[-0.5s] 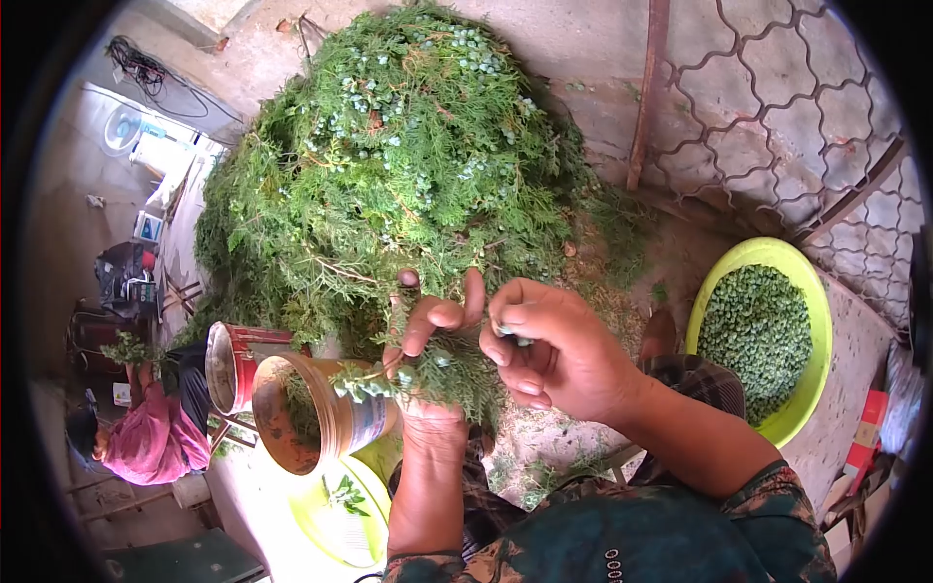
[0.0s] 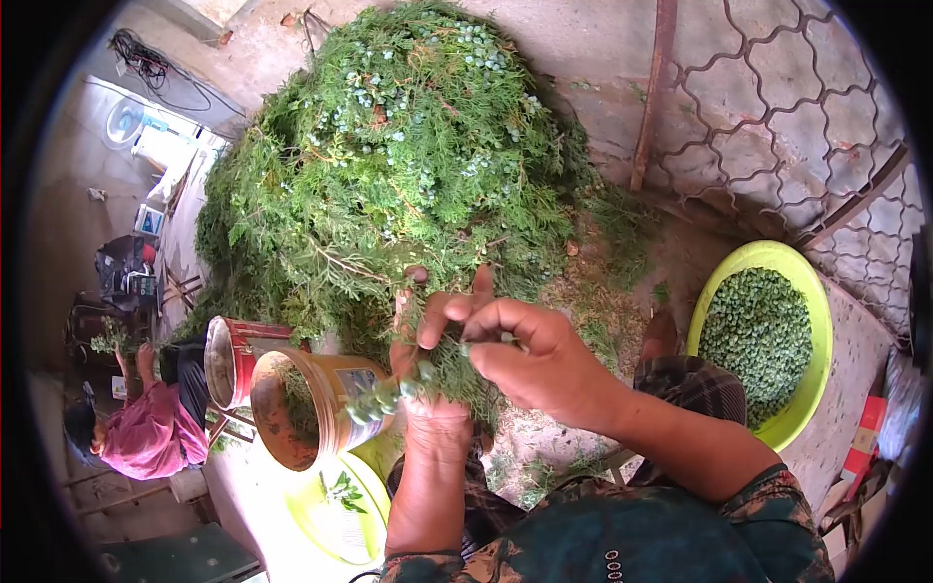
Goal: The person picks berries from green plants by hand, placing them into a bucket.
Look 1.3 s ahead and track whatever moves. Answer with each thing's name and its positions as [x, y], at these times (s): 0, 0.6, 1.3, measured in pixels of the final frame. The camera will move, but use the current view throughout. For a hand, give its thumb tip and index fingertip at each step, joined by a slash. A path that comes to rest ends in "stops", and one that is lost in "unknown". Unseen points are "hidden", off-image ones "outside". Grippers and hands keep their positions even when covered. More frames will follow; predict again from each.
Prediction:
green cypress sprig with berries: [437, 373] [424, 356] [486, 304]
left hand: [406, 313]/[418, 268] [404, 302]/[419, 286] [486, 305]/[453, 298]
right hand: [479, 361]/[471, 344] [519, 294]/[474, 342] [531, 283]/[508, 260]

